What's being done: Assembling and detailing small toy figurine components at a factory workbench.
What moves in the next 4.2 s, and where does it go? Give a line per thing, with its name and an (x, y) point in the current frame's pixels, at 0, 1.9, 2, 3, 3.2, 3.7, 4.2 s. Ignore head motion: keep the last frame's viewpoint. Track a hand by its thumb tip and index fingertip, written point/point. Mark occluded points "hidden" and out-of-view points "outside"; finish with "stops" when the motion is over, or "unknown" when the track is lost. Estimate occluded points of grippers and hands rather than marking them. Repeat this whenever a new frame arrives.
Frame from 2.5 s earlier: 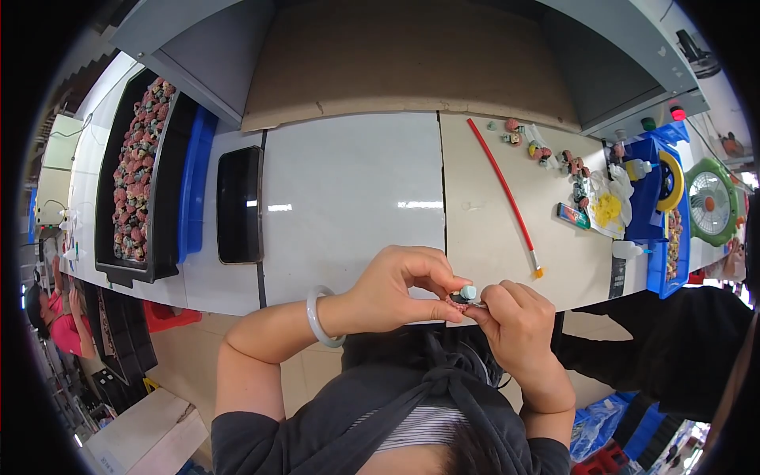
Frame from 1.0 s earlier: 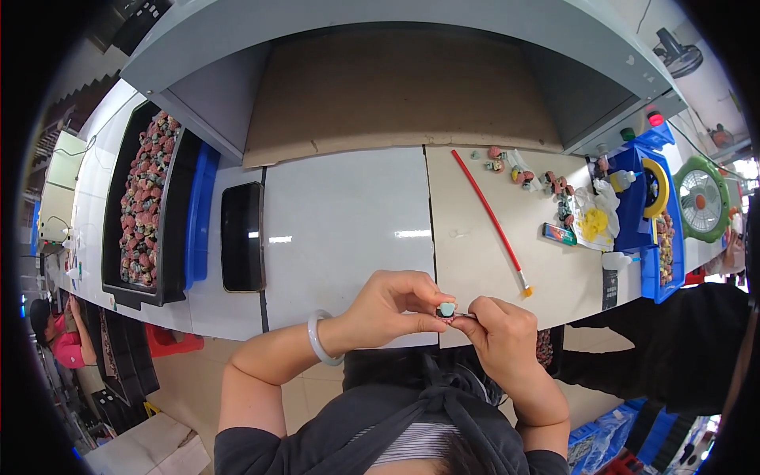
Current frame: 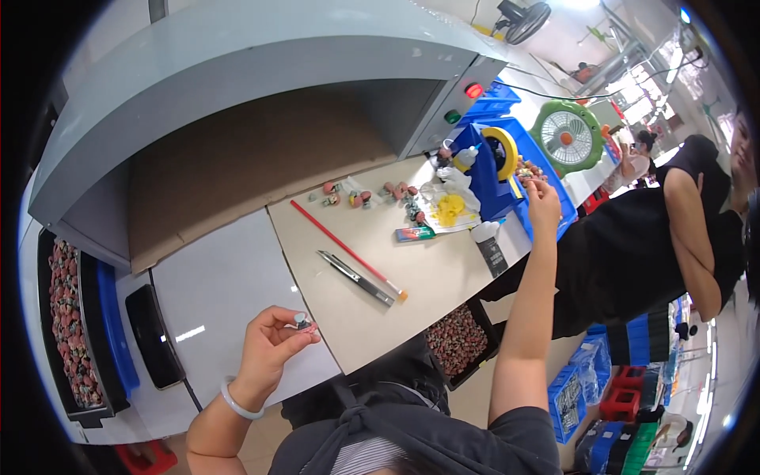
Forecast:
small pink and teal toy figurine: (305, 324) (334, 351) (334, 353) hidden hidden hidden hidden
black tray of toy figurines: (458, 341) (458, 341) (458, 341) (458, 341) (458, 341) (451, 320) (428, 314)
left hand: (306, 337)/(298, 321) (331, 359)/(334, 348) (330, 362)/(333, 351) (305, 322)/(308, 313) (301, 319)/(304, 307) (315, 350)/(326, 310) (326, 361)/(353, 340)
right hand: (527, 182)/(527, 181) (333, 365)/(334, 335) (332, 366)/(334, 341) (533, 229)/(547, 225) (482, 313)/(492, 309) (429, 358)/(430, 358) (422, 358)/(426, 365)

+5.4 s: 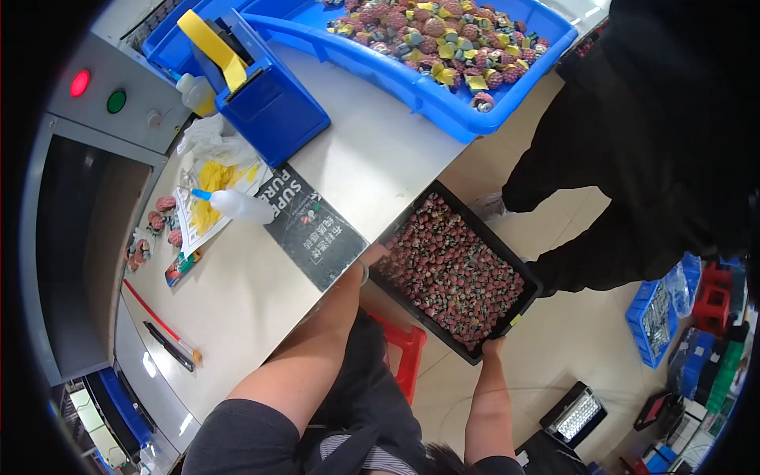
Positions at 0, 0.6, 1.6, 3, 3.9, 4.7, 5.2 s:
black and silver utility knife: (170, 346) (170, 346) (170, 346) (170, 346) (170, 346) (218, 332) (284, 311)
black tray of toy figurines: (449, 271) (441, 271) (299, 411) (184, 396) (214, 353) (193, 368) (210, 330)
left hand: (395, 252)/(380, 236) (410, 246)/(395, 239) (188, 435)/(180, 419) outside outside outside/(178, 469) (175, 446)/(160, 434)
right hand: (484, 336)/(497, 335) (500, 366)/(507, 356) outside/(506, 474) (227, 428)/(215, 381) (165, 176)/(162, 170) (227, 385)/(219, 352) (309, 308)/(303, 286)

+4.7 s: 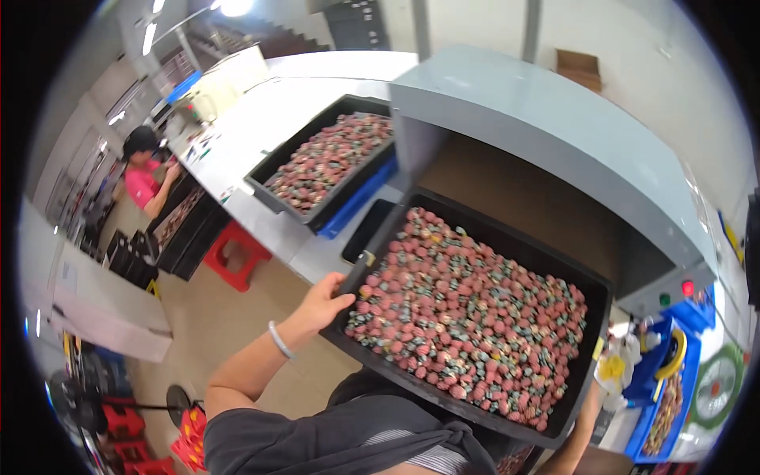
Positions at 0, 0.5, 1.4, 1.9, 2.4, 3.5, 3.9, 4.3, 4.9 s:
black and silver utility knife: (572, 360) (598, 412) (551, 281) (542, 298) (545, 302) (523, 314) (520, 318) stops
small pink and teal toy figurine: hidden hidden hidden (509, 275) (511, 274) (507, 311) (505, 312) stops
black smartphone: (367, 232) (378, 224) stops
left hand: (357, 297)/(356, 281) (367, 271)/(378, 255) (492, 245)/(496, 242) (502, 286)/(517, 268) (504, 277)/(520, 266) (491, 323)/(509, 299) (488, 328)/(507, 303) (488, 328)/(505, 306) (485, 330)/(503, 308)
right hand: (546, 388)/(546, 373) (602, 421)/(597, 413) (547, 295)/(544, 288) (542, 299)/(535, 292) (542, 307)/(544, 287) (515, 324)/(527, 319) (503, 332)/(524, 331) stops

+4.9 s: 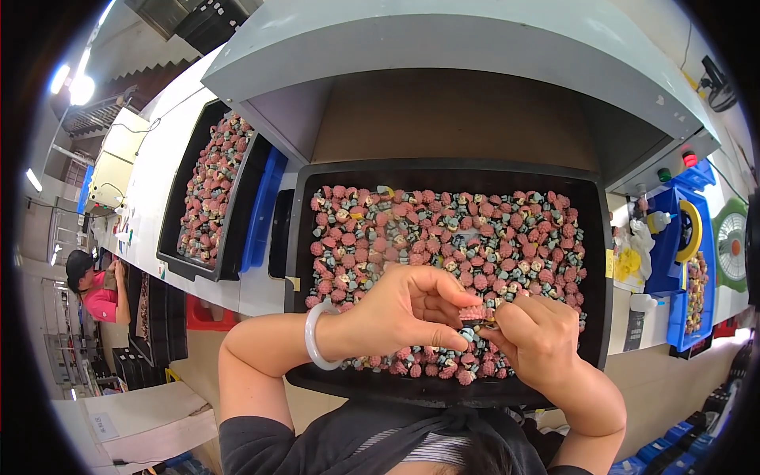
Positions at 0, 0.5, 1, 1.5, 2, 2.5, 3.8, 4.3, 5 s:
black and silver utility knife: (492, 321) (491, 320) (491, 319) (490, 321) (491, 322) (491, 321) (491, 324) (491, 324) (507, 314)

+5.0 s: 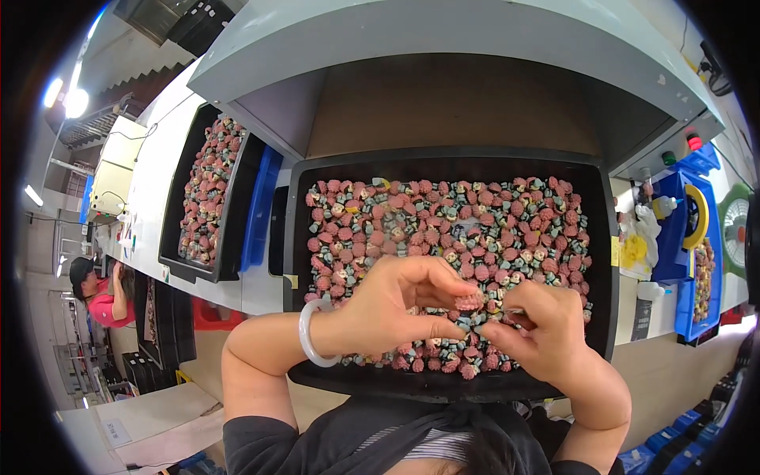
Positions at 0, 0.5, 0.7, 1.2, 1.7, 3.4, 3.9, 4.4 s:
black and silver utility knife: (508, 311) (551, 275) (540, 288) (514, 303) (501, 325) (495, 332) (494, 334) (489, 336)
small pink and teal toy figurine: (467, 310) (446, 417) (465, 341) (466, 300) (472, 325) (469, 329) (467, 330) (463, 331)
left hand: (455, 340)/(466, 301) (416, 431)/(470, 393) (446, 343)/(473, 326) (451, 297)/(478, 279) (462, 328)/(496, 301) (457, 354)/(491, 316) (458, 355)/(492, 317) (454, 356)/(486, 316)
right hand: (480, 330)/(513, 319) (542, 278)/(536, 269) (523, 294)/(521, 282) (500, 307)/(508, 293) (475, 335)/(512, 329) (473, 344)/(508, 332) (472, 344)/(508, 336) (473, 343)/(499, 330)

